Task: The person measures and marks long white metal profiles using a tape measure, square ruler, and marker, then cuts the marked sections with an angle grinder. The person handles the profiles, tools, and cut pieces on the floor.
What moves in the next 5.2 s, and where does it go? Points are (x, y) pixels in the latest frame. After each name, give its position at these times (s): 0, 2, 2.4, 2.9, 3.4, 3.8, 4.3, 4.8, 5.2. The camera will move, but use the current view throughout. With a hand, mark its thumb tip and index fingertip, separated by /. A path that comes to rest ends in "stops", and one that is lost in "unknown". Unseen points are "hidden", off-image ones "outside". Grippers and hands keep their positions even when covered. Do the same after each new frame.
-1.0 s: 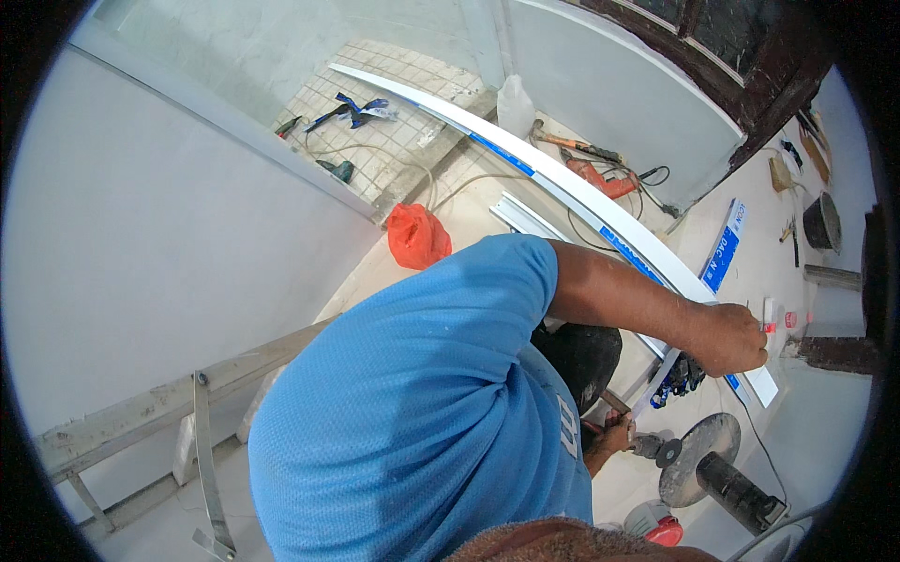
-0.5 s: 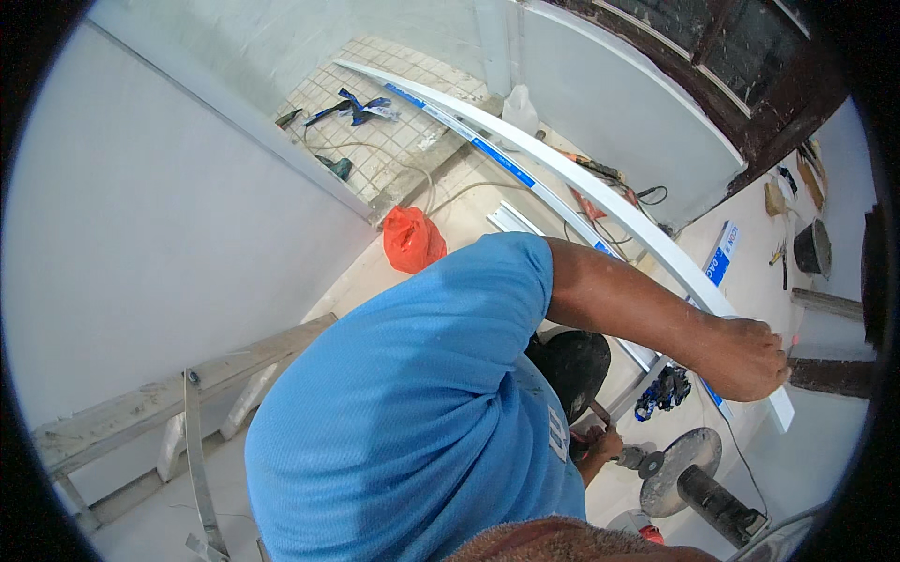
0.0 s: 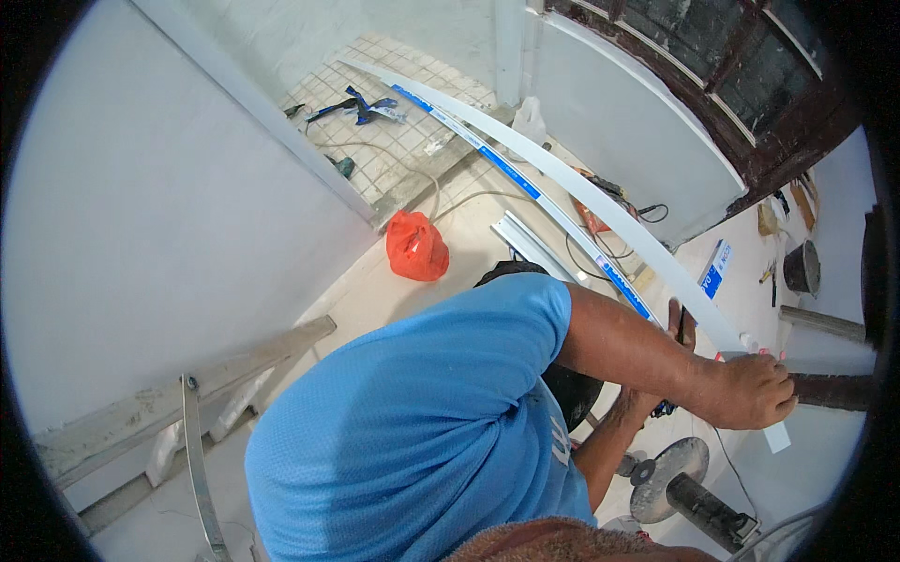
long white metal profile: (584, 191) (681, 128) (681, 231) (738, 383) (659, 359) (705, 387) (727, 406) (744, 442) (756, 443)
metal try square with brown handle: (625, 416) (625, 416) (625, 416) (625, 416) (617, 402) (624, 430) (694, 470) (731, 455) (740, 460)
black marker with white cap: (681, 326) (741, 217) (715, 299) (657, 315) (602, 409) (629, 440) (679, 500) (708, 453) (711, 452)
left hand: (763, 410)/(783, 394) (431, 66)/(444, 68) (535, 155)/(522, 162) (718, 384)/(733, 366) (687, 398)/(694, 386) (697, 399)/(697, 386) (715, 409)/(716, 401) (727, 429)/(729, 411) (743, 429)/(731, 411)
right hand: (665, 340)/(662, 330) (731, 180)/(734, 141) (720, 272)/(717, 247) (660, 299)/(650, 294) (598, 408)/(603, 418) (615, 428)/(629, 431) (687, 477)/(690, 469) (726, 434)/(708, 426) (727, 430)/(707, 431)

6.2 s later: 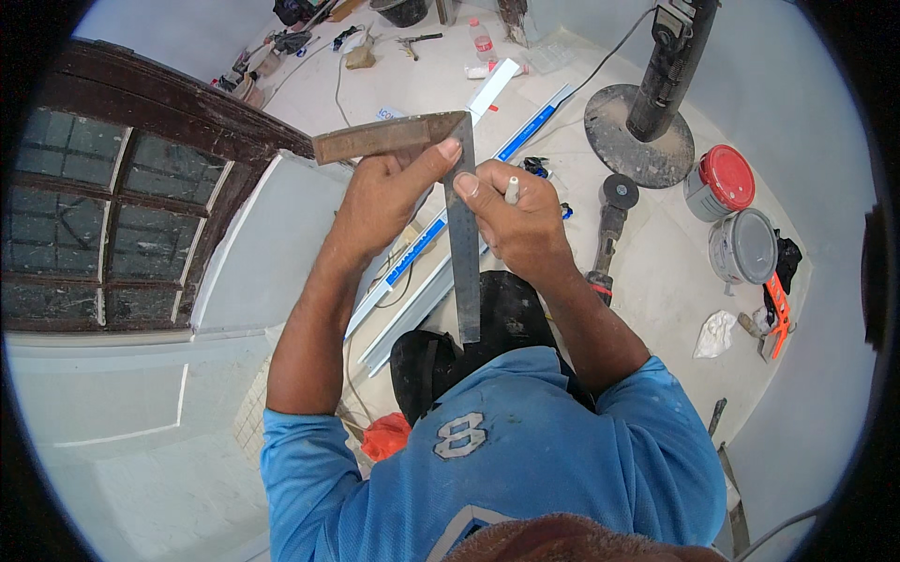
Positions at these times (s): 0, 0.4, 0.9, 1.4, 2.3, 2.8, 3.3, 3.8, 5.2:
long white metal profile: (488, 93) (483, 92) (484, 93) (484, 94) (469, 88) (470, 82) (467, 81) stops
metal try square with brown handle: (460, 166) (454, 167) (453, 168) (451, 170) (435, 169) (431, 170) (428, 169) stops
black marker with white cap: (512, 192) (506, 195) (506, 197) (505, 198) (526, 202) (482, 198) (475, 196) (475, 193) (502, 210)
left hand: (450, 147)/(446, 161) (445, 146)/(440, 172) (443, 147)/(441, 168) (441, 151)/(435, 181) (423, 143)/(405, 203) (421, 141)/(408, 202) (420, 140)/(410, 200) (423, 144)/(413, 186) (425, 136)/(420, 174)
right hand: (463, 183)/(472, 212) (458, 184)/(468, 215) (457, 187)/(469, 218) (456, 189)/(464, 217) (521, 220)/(508, 170) (461, 208)/(461, 170) (453, 205)/(452, 166) (455, 201)/(456, 161) (489, 202)/(496, 167)

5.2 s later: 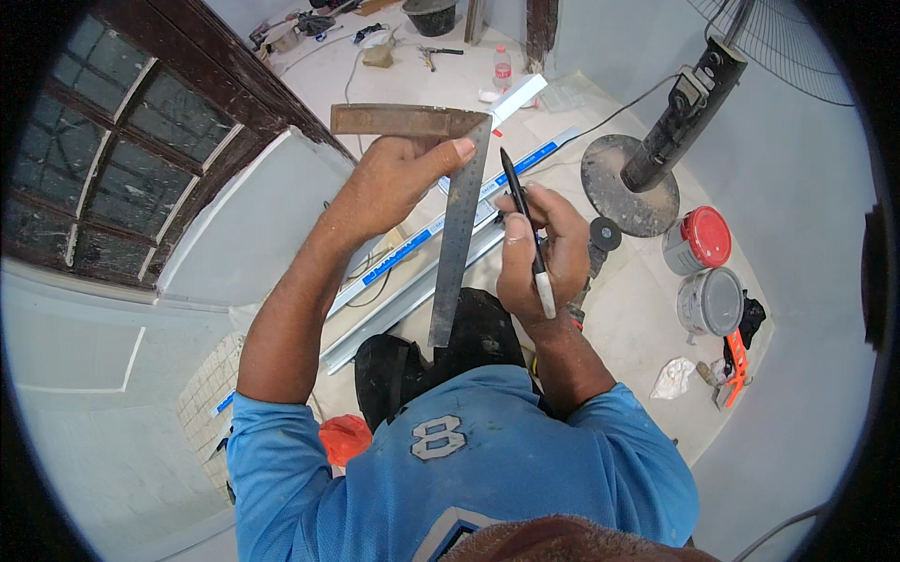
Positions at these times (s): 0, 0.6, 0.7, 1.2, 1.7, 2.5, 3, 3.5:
long white metal profile: (513, 101) (514, 104) (514, 103) (512, 102) (503, 97) (495, 94) stops
black marker with white cap: (526, 228) (511, 213) (511, 217) (509, 218) (496, 238) (472, 235) stops
left hand: (471, 144)/(445, 179) (466, 147)/(432, 195) (467, 146)/(437, 190) (468, 145)/(439, 187) (461, 137)/(436, 178) (457, 133)/(423, 179) stops
right hand: (515, 218)/(530, 188) (503, 197)/(514, 171) (502, 198)/(513, 171) (502, 200)/(513, 174) (462, 223)/(458, 211) (449, 220)/(439, 218) stops

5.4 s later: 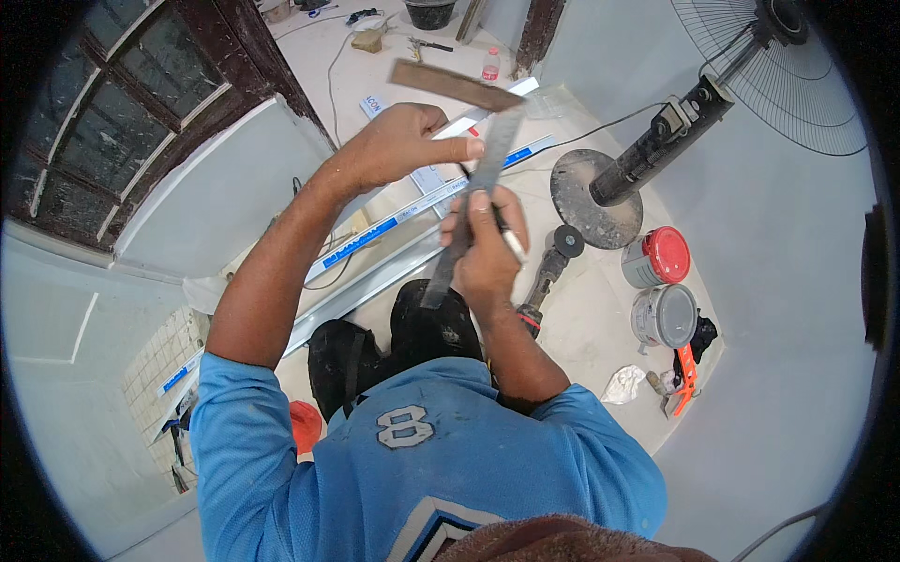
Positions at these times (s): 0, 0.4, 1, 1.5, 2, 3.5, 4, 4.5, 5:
long white metal profile: (461, 124) (466, 115) (493, 156) (465, 178) (451, 173) (450, 169) (449, 168) (434, 178) (434, 260)
metal try square with brown handle: (494, 152) (575, 192) (637, 223) (603, 219) (579, 218) (570, 220) (570, 220) (592, 203) (638, 176)
black marker with white cap: (502, 225) (589, 235) (644, 280) hidden hidden hidden hidden hidden (687, 192)
left hand: (480, 148)/(440, 157) (470, 144)/(446, 145) (480, 185)/(473, 175) (498, 129)/(496, 164) (497, 108)/(483, 160) (497, 110)/(483, 155) (498, 108)/(485, 155) (488, 117)/(483, 156) (499, 194)/(510, 224)
right hand: (480, 194)/(470, 193) (560, 197)/(559, 196) (641, 232)/(639, 212) (620, 239)/(613, 220) (597, 240)/(592, 220) (588, 240)/(577, 220) (588, 239)/(578, 219) (618, 224)/(606, 206) (663, 171)/(648, 166)

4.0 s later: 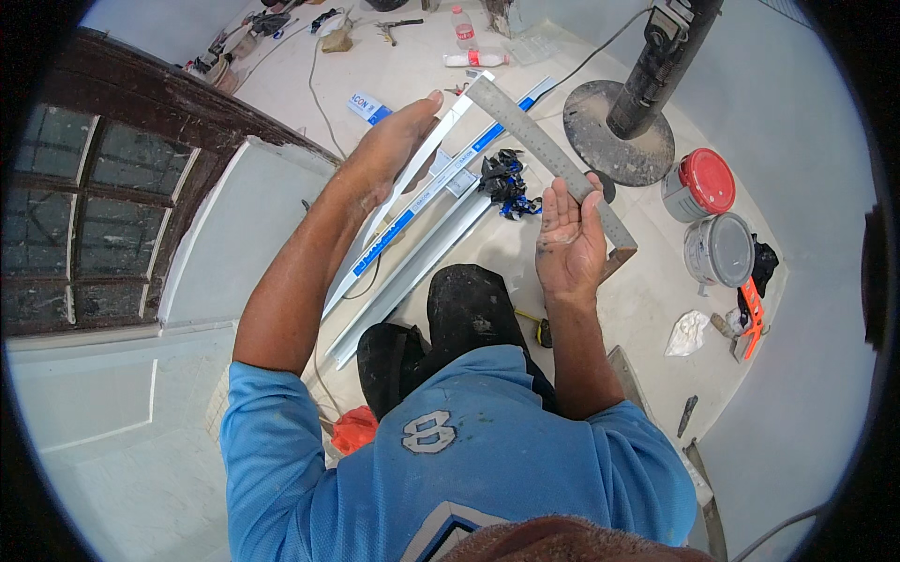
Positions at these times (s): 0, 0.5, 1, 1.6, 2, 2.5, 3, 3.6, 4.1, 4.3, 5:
long white metal profile: (408, 171) (393, 189) (421, 273) (457, 320) (438, 287) (416, 251) (398, 253) (403, 254) (390, 226) (385, 239) (360, 260)
metal try square with brown handle: (577, 180) (594, 156) (637, 110) (681, 191) (608, 188) (487, 220) (448, 225) (464, 227) (471, 189) (466, 190) (441, 187)
black marker with white cap: hidden hidden (704, 118) (722, 186) (612, 217) (490, 241) (511, 244) (538, 208) (499, 242) (456, 235) (572, 225)
left hand: (439, 85)/(444, 142) (428, 101)/(442, 144) (469, 184)/(497, 210) (532, 281)/(539, 269) (506, 247)/(504, 239) (476, 212)/(472, 200) (450, 207)/(451, 200) (464, 215)/(464, 204) (429, 177)/(440, 165) (428, 183)/(442, 166) (430, 200)/(439, 171)
right hand: (601, 198)/(587, 176) (630, 175)/(613, 156) (666, 97)/(647, 94) (680, 170)/(671, 167) (579, 214)/(582, 210) (465, 252)/(461, 247) (490, 249)/(485, 253) (509, 214)/(508, 222) (463, 237)/(463, 228) (415, 234)/(422, 212) (516, 197)/(516, 189)

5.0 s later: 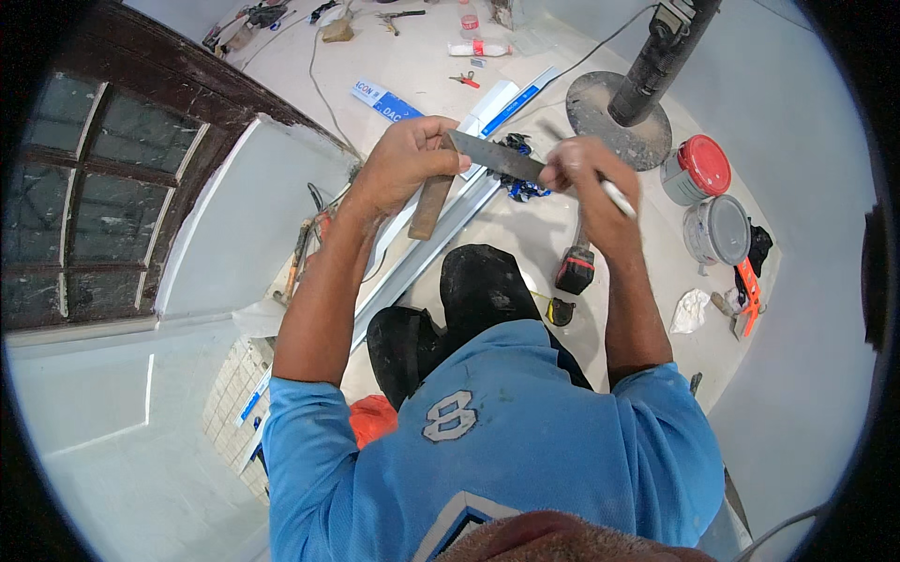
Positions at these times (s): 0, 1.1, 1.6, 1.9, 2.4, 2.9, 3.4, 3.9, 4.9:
long white metal profile: (395, 225) (372, 192) (360, 196) (352, 192) (346, 198) (344, 197) (332, 191) (327, 181) (329, 181)
metal try square with brown handle: (481, 152) (429, 145) (420, 149) (413, 146) (410, 149) (407, 149) (394, 140) stops
black marker with white cap: (606, 187) (468, 212) (464, 213) (455, 212) (459, 214) (459, 215) (448, 207) (439, 195) (463, 168)
left hand: (470, 163)/(474, 139) (427, 126)/(427, 112) (414, 131)/(415, 100) (408, 131)/(411, 100) (401, 140)/(405, 104) (399, 141)/(407, 108) (386, 122)/(394, 104) (382, 109)/(396, 98) (381, 111)/(394, 106)
right hand: (556, 160)/(553, 154) (431, 186)/(424, 198) (426, 187)/(419, 200) (420, 185)/(413, 197) (419, 189)/(415, 201) (419, 190)/(413, 201) (403, 184)/(401, 197) (399, 174)/(393, 188) (451, 160)/(433, 143)

